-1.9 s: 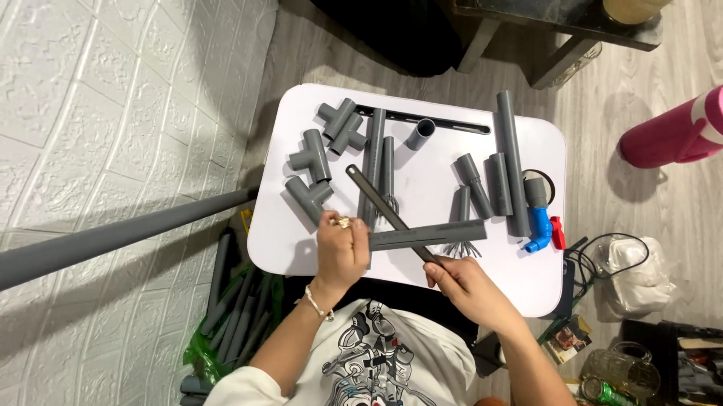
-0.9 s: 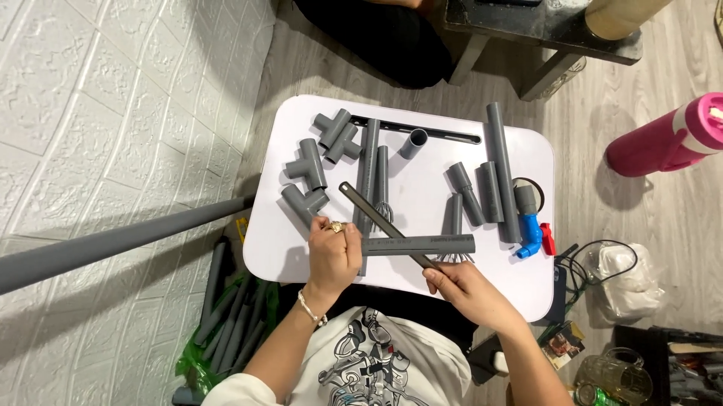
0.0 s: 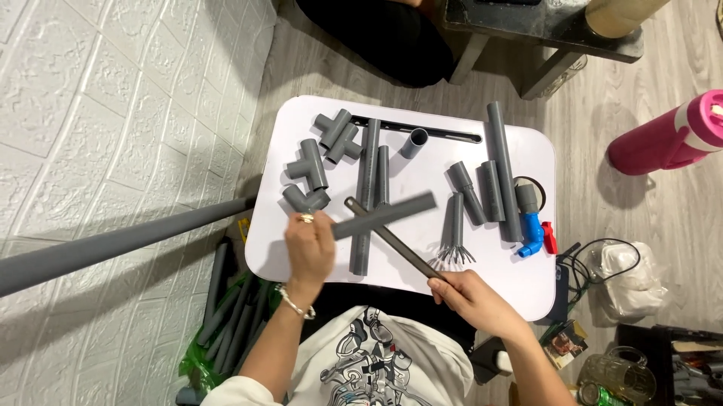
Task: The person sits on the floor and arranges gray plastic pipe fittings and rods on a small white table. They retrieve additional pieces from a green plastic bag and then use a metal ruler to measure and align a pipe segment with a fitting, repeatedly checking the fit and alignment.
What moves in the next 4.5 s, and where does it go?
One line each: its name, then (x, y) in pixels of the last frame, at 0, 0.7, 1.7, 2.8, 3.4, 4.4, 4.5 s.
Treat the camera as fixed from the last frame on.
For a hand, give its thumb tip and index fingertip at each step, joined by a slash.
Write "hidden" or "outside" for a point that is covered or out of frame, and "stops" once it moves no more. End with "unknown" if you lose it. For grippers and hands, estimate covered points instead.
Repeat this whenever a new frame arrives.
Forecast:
gray plastic pipe with slit: (373, 219) (393, 228) (434, 205) (411, 201) (424, 218) (415, 222) (404, 228)
flat metal ruler-like blade: (395, 242) (397, 232) (415, 191) (418, 208) (401, 199) (395, 214) (388, 214)
left hand: (324, 215)/(339, 236) (343, 217)/(356, 238) (369, 188)/(379, 216) (348, 185)/(362, 206) (359, 194)/(374, 220) (350, 203)/(363, 228) (348, 206)/(360, 230)
right hand: (431, 283)/(439, 307) (433, 271)/(439, 298) (443, 241)/(449, 271) (459, 248)/(468, 272) (448, 245)/(455, 273) (432, 256)/(437, 283) (430, 256)/(435, 282)

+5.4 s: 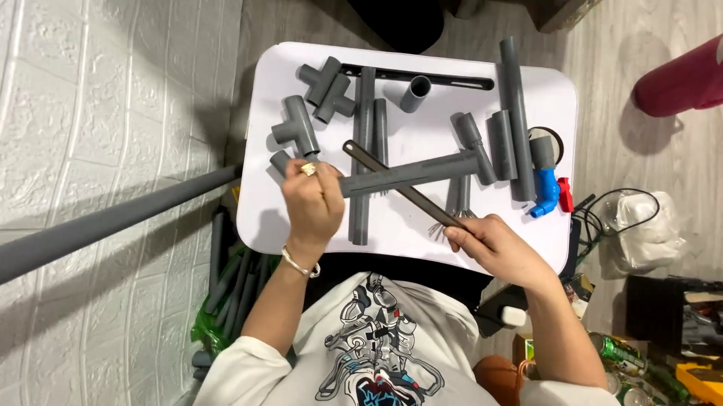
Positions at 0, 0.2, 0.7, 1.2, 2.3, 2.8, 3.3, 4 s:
gray plastic pipe with slit: (395, 177) (426, 194) (409, 184) (412, 192) (433, 217) (424, 222) (431, 220) (451, 228)
flat metal ruler-like blade: (408, 192) (395, 171) (400, 180) (398, 185) (432, 203) (426, 207) (439, 200) (423, 199)
left hand: (332, 168)/(349, 188) (356, 179)/(371, 200) (346, 172)/(361, 195) (345, 180)/(358, 196) (359, 188)/(376, 200) (370, 183)/(361, 217) (361, 180)/(376, 206) (381, 187)/(379, 222)
right hand: (449, 226)/(457, 254) (437, 224)/(444, 249) (439, 223)/(448, 249) (438, 224)/(447, 249) (454, 232)/(458, 249) (455, 235)/(457, 249) (454, 244)/(450, 250) (450, 242)/(451, 247)

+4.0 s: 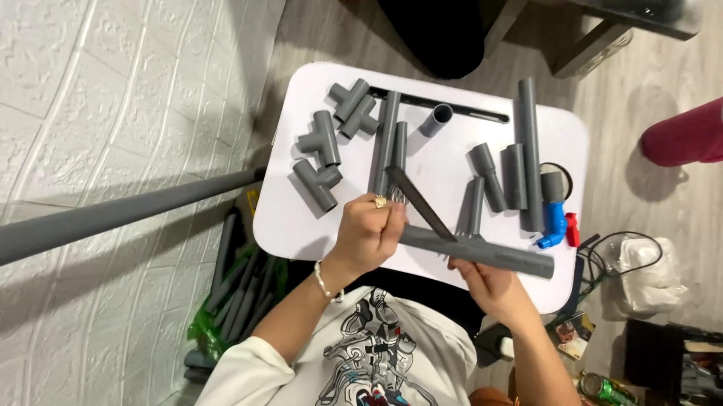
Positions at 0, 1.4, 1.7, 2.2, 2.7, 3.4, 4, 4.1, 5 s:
gray plastic pipe with slit: (461, 247) (414, 214) (423, 230) (423, 233) (447, 247) (434, 252) (442, 243) (446, 244) (419, 225)
flat metal ruler-like blade: (432, 219) (427, 227) (421, 223) (419, 228) (419, 219) (414, 235) (418, 226) (421, 225) (424, 231)
left hand: (398, 202)/(391, 236) (351, 181)/(362, 219) (369, 191)/(377, 226) (367, 198)/(369, 230) (386, 208)/(384, 238) (374, 205)/(368, 236) (374, 196)/(374, 242) (380, 200)/(377, 243) (353, 192)/(365, 233)
right hand: (455, 263)/(455, 268) (463, 263)/(465, 276) (457, 262)/(459, 274) (456, 270)/(452, 274) (450, 263)/(449, 271) (461, 267)/(477, 288) (453, 267)/(447, 259) (455, 266)/(449, 261) (459, 264)/(459, 273)

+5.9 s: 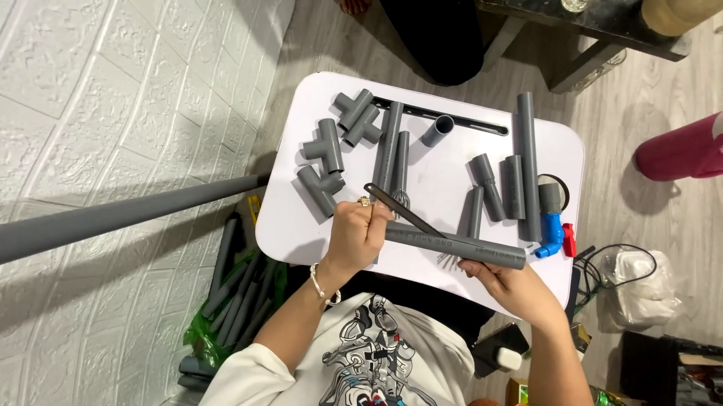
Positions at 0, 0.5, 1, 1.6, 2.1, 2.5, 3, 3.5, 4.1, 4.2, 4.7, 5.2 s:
gray plastic pipe with slit: (441, 242) (414, 208) (415, 218) (428, 230) (436, 242) (449, 242) (425, 233) (430, 231) (445, 242) (437, 237) (438, 243) (397, 152)
flat metal ruler-like blade: (423, 226) (423, 223) (419, 226) (420, 222) (414, 225) (424, 225) (415, 228) (426, 231) (421, 229) (421, 231) (462, 226) (505, 220)
left hand: (382, 199)/(382, 236) (359, 188)/(373, 219) (360, 197)/(377, 223) (367, 195)/(384, 223) (370, 201)/(384, 228) (386, 204)/(391, 238) (371, 200)/(378, 234) (372, 202)/(378, 232) (380, 207)/(386, 235) (370, 203)/(379, 233) (368, 204)/(380, 220) (350, 176)/(369, 185)
right hand: (469, 265)/(467, 276) (449, 262)/(452, 282) (449, 261)/(455, 281) (458, 261)/(462, 277) (465, 267)/(467, 278) (458, 264)/(455, 271) (460, 268)/(461, 274) (465, 270)/(467, 279) (466, 269)/(468, 272) (469, 269)/(471, 273) (478, 269)/(495, 283) (518, 268)/(504, 272)

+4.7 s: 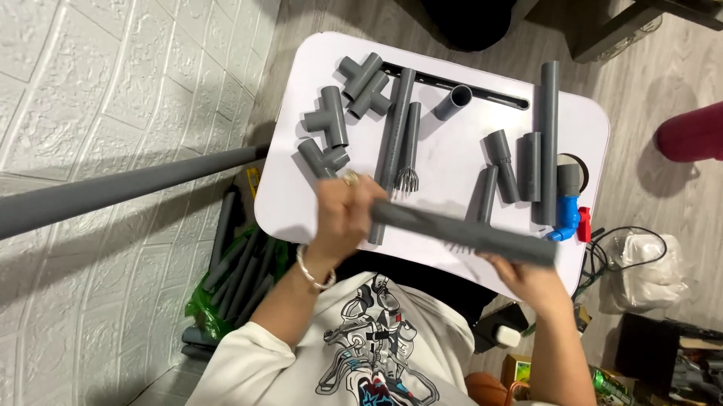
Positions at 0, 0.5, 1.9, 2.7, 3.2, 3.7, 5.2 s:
gray plastic pipe with slit: (447, 229) (405, 127) (423, 140) (433, 169) (461, 199) (476, 273) (431, 142)
flat metal ruler-like blade: (470, 208) (516, 203) (466, 210) (453, 229) (454, 242) hidden (427, 224)
left hand: (373, 185)/(384, 202) (352, 153)/(373, 163) (399, 196)/(395, 167) (387, 210)/(402, 172) (395, 239)/(414, 205) (402, 274)/(424, 262) (395, 182)/(401, 166)
right hand: (484, 253)/(500, 267) (527, 254)/(511, 257) (477, 266)/(464, 285) (481, 276)/(467, 293) (462, 277)/(444, 280) (488, 277)/(481, 274) (422, 267)/(409, 287)

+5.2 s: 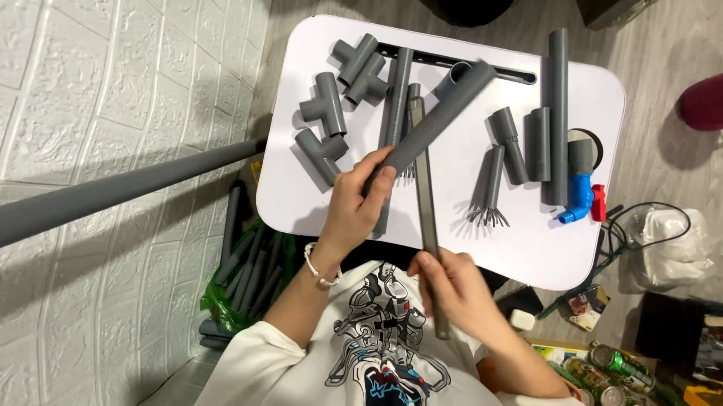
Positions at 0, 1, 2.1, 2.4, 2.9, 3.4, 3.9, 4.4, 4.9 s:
gray plastic pipe with slit: (427, 129) (459, 199) (424, 165) (431, 176) (444, 185) (409, 155) (402, 162) (419, 181) (411, 170)
flat metal ruler-like blade: (427, 214) (467, 230) (429, 191) (432, 192) (434, 194) (420, 199) (408, 197) (417, 196) (416, 197)
left hand: (390, 173)/(398, 155) (408, 227)/(402, 196) (394, 184)/(389, 177) (401, 191)/(397, 182) (424, 210)/(411, 184) (399, 190)/(387, 169) (387, 190)/(372, 173) (399, 205)/(387, 186) (394, 193)/(383, 184)
right hand: (423, 258)/(410, 279) (466, 256)/(454, 260) (459, 241)/(449, 262) (463, 239)/(453, 261) (462, 243)/(450, 263) (451, 247)/(448, 269) (438, 248)/(437, 269) (447, 243)/(446, 265) (444, 244)/(442, 266)

